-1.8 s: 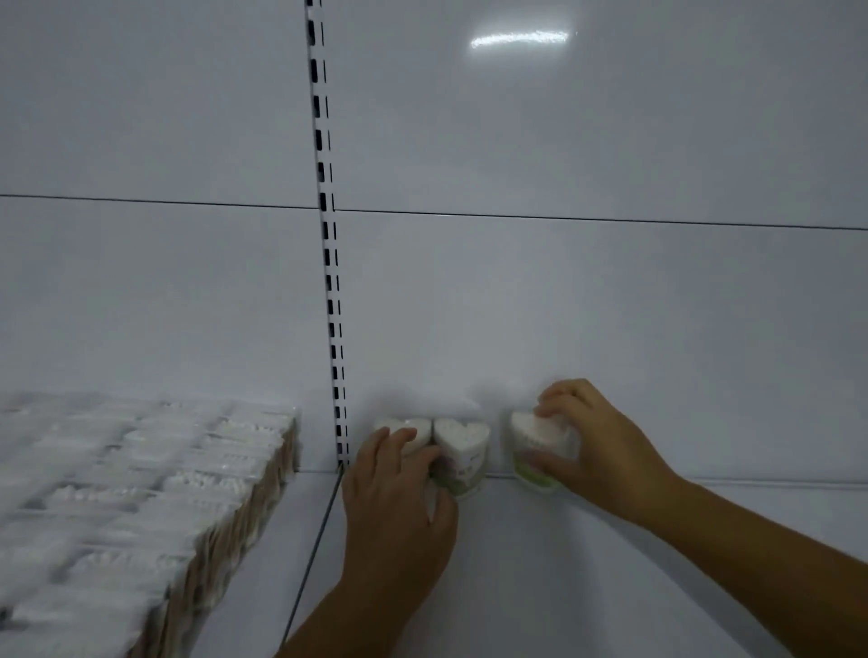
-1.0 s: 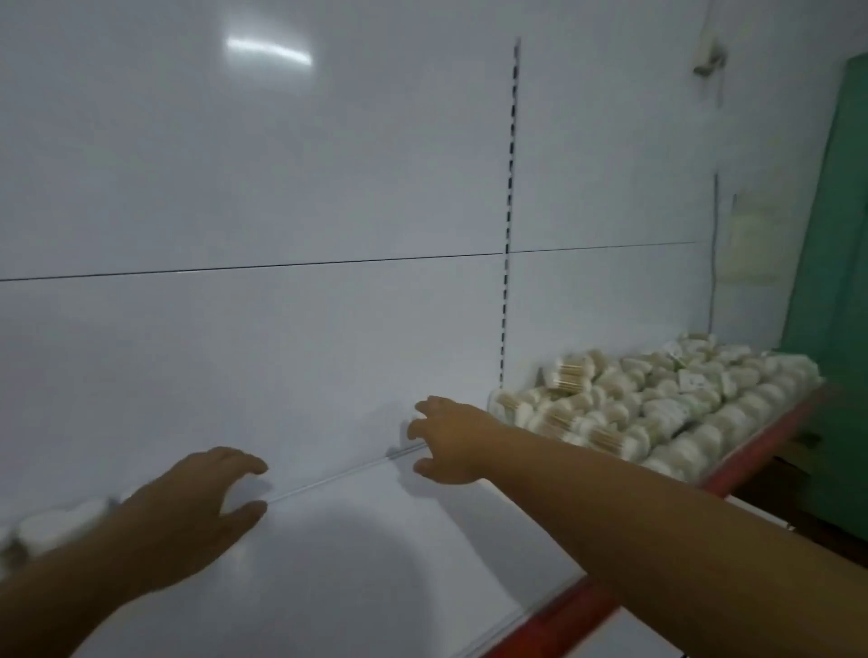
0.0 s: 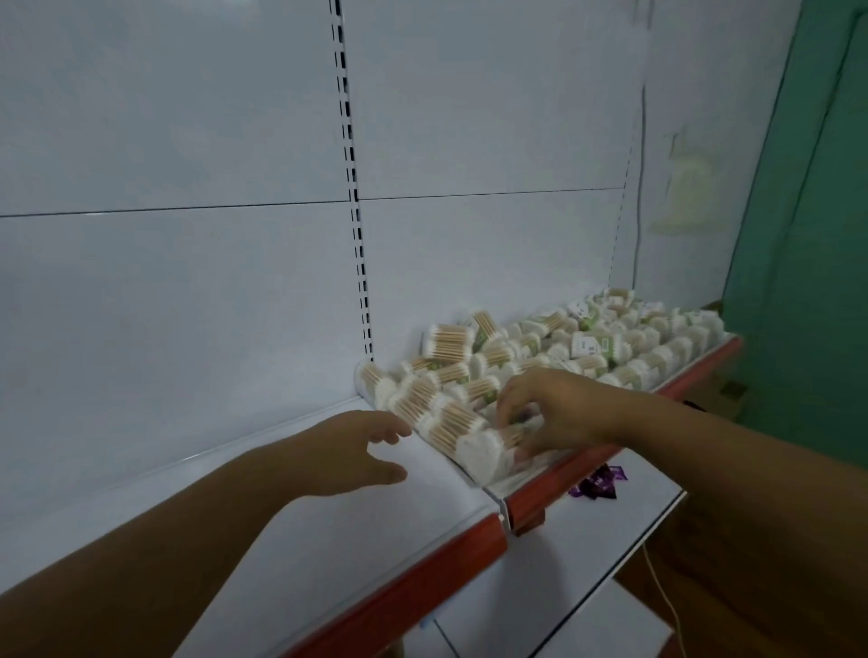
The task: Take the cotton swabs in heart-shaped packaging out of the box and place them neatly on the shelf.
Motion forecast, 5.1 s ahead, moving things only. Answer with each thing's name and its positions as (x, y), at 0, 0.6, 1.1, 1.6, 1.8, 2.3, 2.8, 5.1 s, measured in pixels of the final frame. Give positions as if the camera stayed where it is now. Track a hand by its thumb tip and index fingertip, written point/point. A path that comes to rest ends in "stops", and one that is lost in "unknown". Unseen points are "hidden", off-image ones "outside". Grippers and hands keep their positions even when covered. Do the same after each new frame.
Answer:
heart-shaped cotton swab tub: (494, 452) (368, 399) (332, 422) (232, 398) (178, 415) (19, 506) outside outside
heart-shaped cotton swab tub: hidden (477, 406) (419, 414) (314, 413) (264, 429) (150, 503) outside (39, 493)
heart-shaped cotton swab tub: (450, 427) (450, 427) (450, 427) (450, 427) (413, 404) (405, 408) (185, 492) outside
left hand: (409, 470)/(415, 429) (377, 432)/(376, 412) (352, 473)/(356, 422) (231, 423)/(306, 397) (188, 425)/(262, 406) (14, 533)/(136, 486) outside outside
right hand: (510, 457)/(492, 430) (455, 416)/(484, 415) (445, 382)/(448, 397) (431, 354)/(434, 363) (439, 420)/(413, 393) (412, 422)/(393, 392) (205, 459)/(199, 441) (1, 521)/(51, 491)

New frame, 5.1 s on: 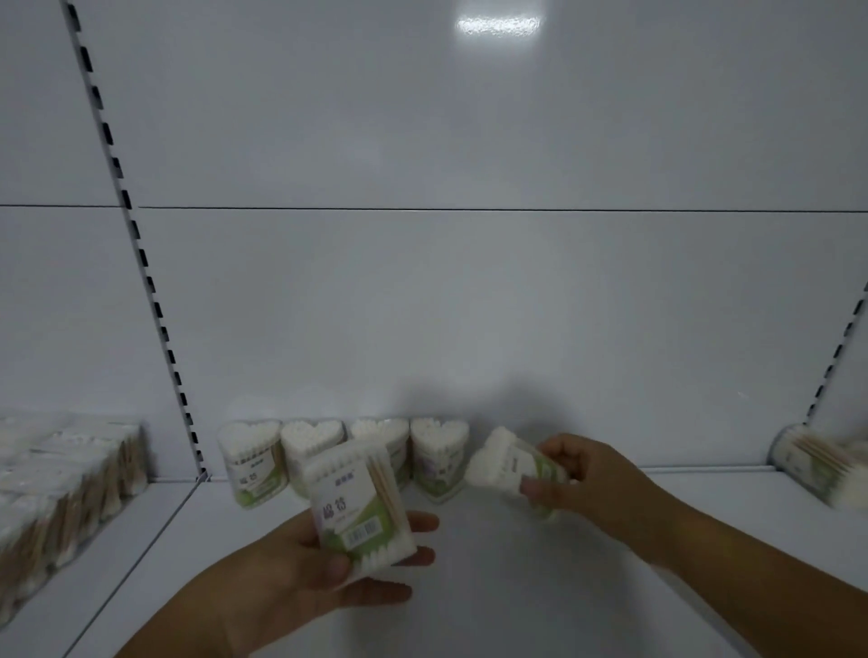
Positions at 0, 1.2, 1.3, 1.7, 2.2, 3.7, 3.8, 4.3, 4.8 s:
heart-shaped cotton swab tub: (359, 509) (487, 536) (550, 536) (582, 492) (589, 433) (553, 448) stops
heart-shaped cotton swab tub: (517, 472) (497, 444) stops
left hand: (357, 614)/(412, 500) (528, 609)/(514, 522) (572, 596)/(559, 492) (613, 516)/(602, 458) (613, 491)/(578, 438) outside outside outside outside
right hand: (519, 497)/(526, 475) (545, 524)/(518, 450) (581, 582)/(544, 482) (604, 544)/(587, 462) (629, 432)/(616, 419) outside outside outside outside

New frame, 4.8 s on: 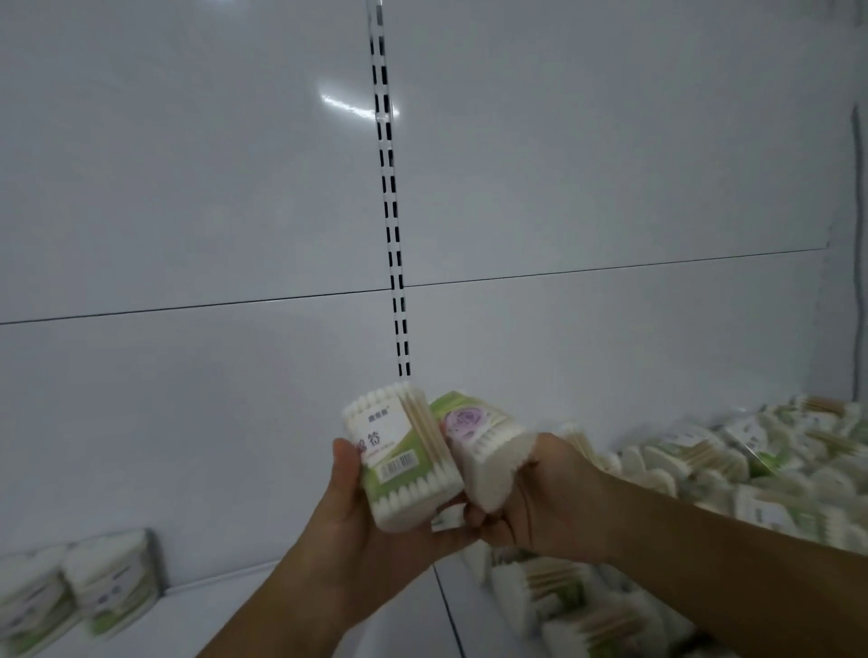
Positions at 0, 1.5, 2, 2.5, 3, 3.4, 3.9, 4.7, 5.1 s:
heart-shaped cotton swab tub: (400, 454) hidden hidden outside outside outside outside hidden hidden
heart-shaped cotton swab tub: (481, 445) hidden outside outside outside outside outside hidden hidden
right hand: (474, 461)/(432, 468) outside outside outside outside outside outside (491, 641)/(477, 506) outside

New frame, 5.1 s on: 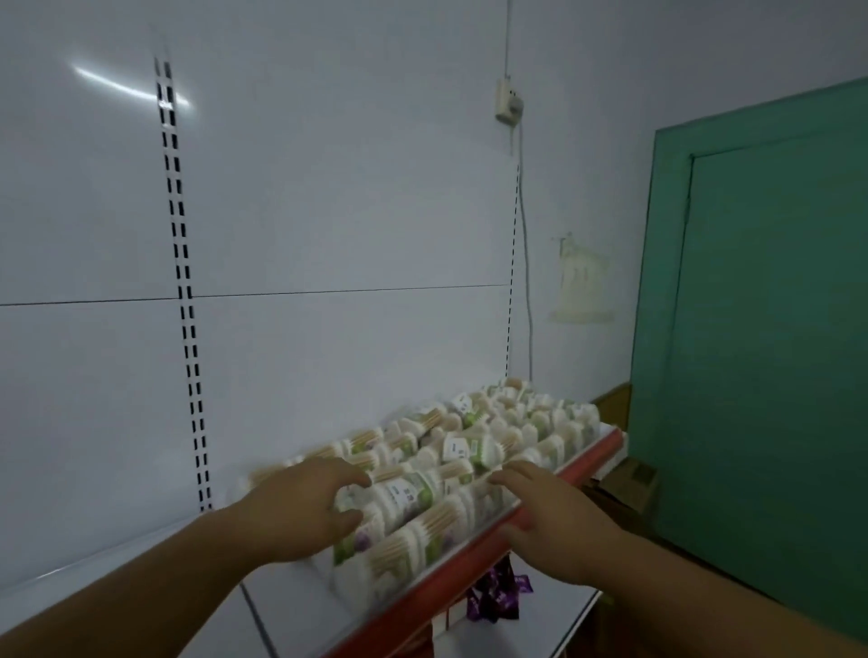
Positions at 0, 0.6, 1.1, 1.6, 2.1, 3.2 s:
heart-shaped cotton swab tub: hidden (425, 416) (424, 392) (421, 383) (456, 372) (412, 365)
heart-shaped cotton swab tub: hidden hidden hidden (469, 408) (469, 387) (450, 371)
left hand: (367, 504)/(377, 470) (404, 435)/(410, 433) (436, 384)/(407, 384) (447, 400)/(426, 385) (482, 379)/(461, 378) (438, 373)/(426, 360)
right hand: (490, 516)/(479, 465) (442, 417)/(426, 388) (427, 399)/(407, 366) (461, 411)/(457, 396) (444, 369)/(454, 370) (464, 446)/(452, 423)

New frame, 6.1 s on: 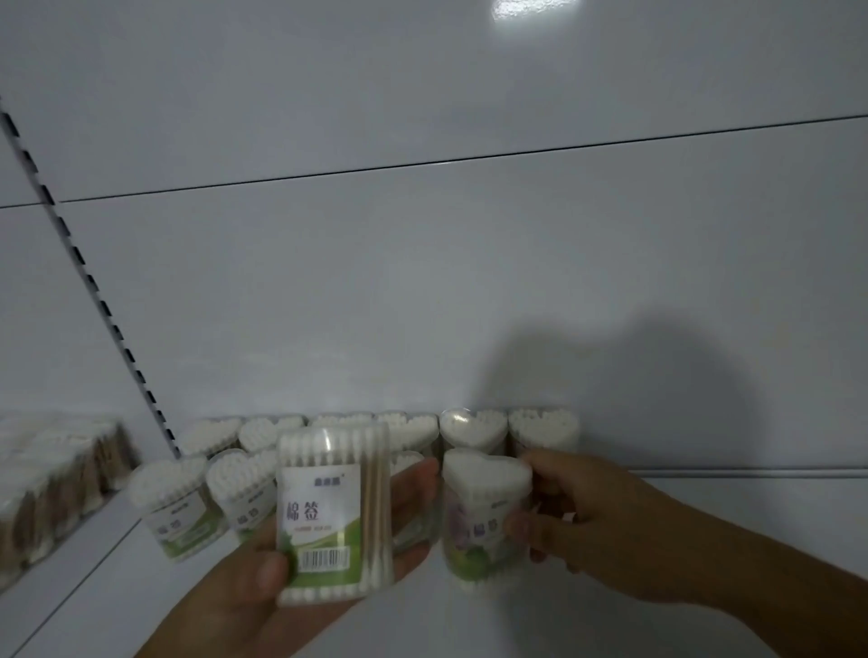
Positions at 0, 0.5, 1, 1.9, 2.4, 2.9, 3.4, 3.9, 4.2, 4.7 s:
heart-shaped cotton swab tub: hidden hidden (566, 454) (553, 489) stops
heart-shaped cotton swab tub: (486, 516) (475, 493) stops
right hand: (501, 521)/(500, 504) (500, 494)/(531, 510) (563, 495)/(546, 401) (759, 540)/(734, 441) unknown

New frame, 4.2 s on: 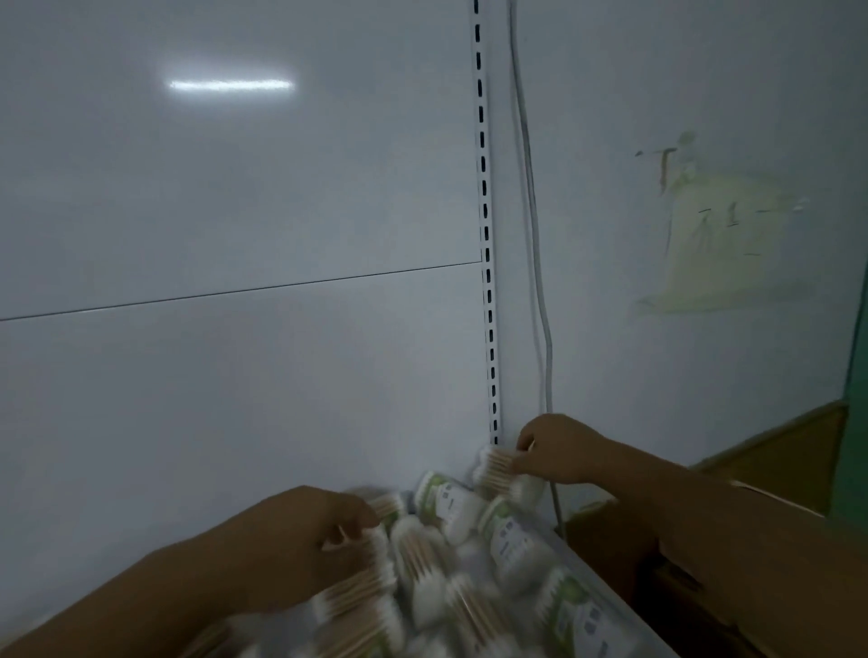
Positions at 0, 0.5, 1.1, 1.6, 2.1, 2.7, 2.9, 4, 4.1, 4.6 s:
heart-shaped cotton swab tub: (505, 473) (454, 454) (386, 450) (390, 432) (304, 477) hidden hidden hidden hidden hidden
heart-shaped cotton swab tub: (514, 543) (514, 543) (521, 515) (446, 429) (366, 475) hidden hidden hidden hidden hidden
heart-shaped cotton swab tub: (449, 505) (449, 505) (449, 505) (449, 505) (453, 505) outside hidden hidden hidden hidden
left hand: (380, 540)/(390, 522) (476, 510)/(470, 400) (414, 480)/(429, 450) (418, 453)/(448, 418) (315, 506)/(359, 460) unknown
right hand: (507, 460)/(528, 462) (445, 399)/(454, 438) (503, 495)/(512, 492) (421, 442)/(415, 465) (428, 479)/(465, 491) outside unknown

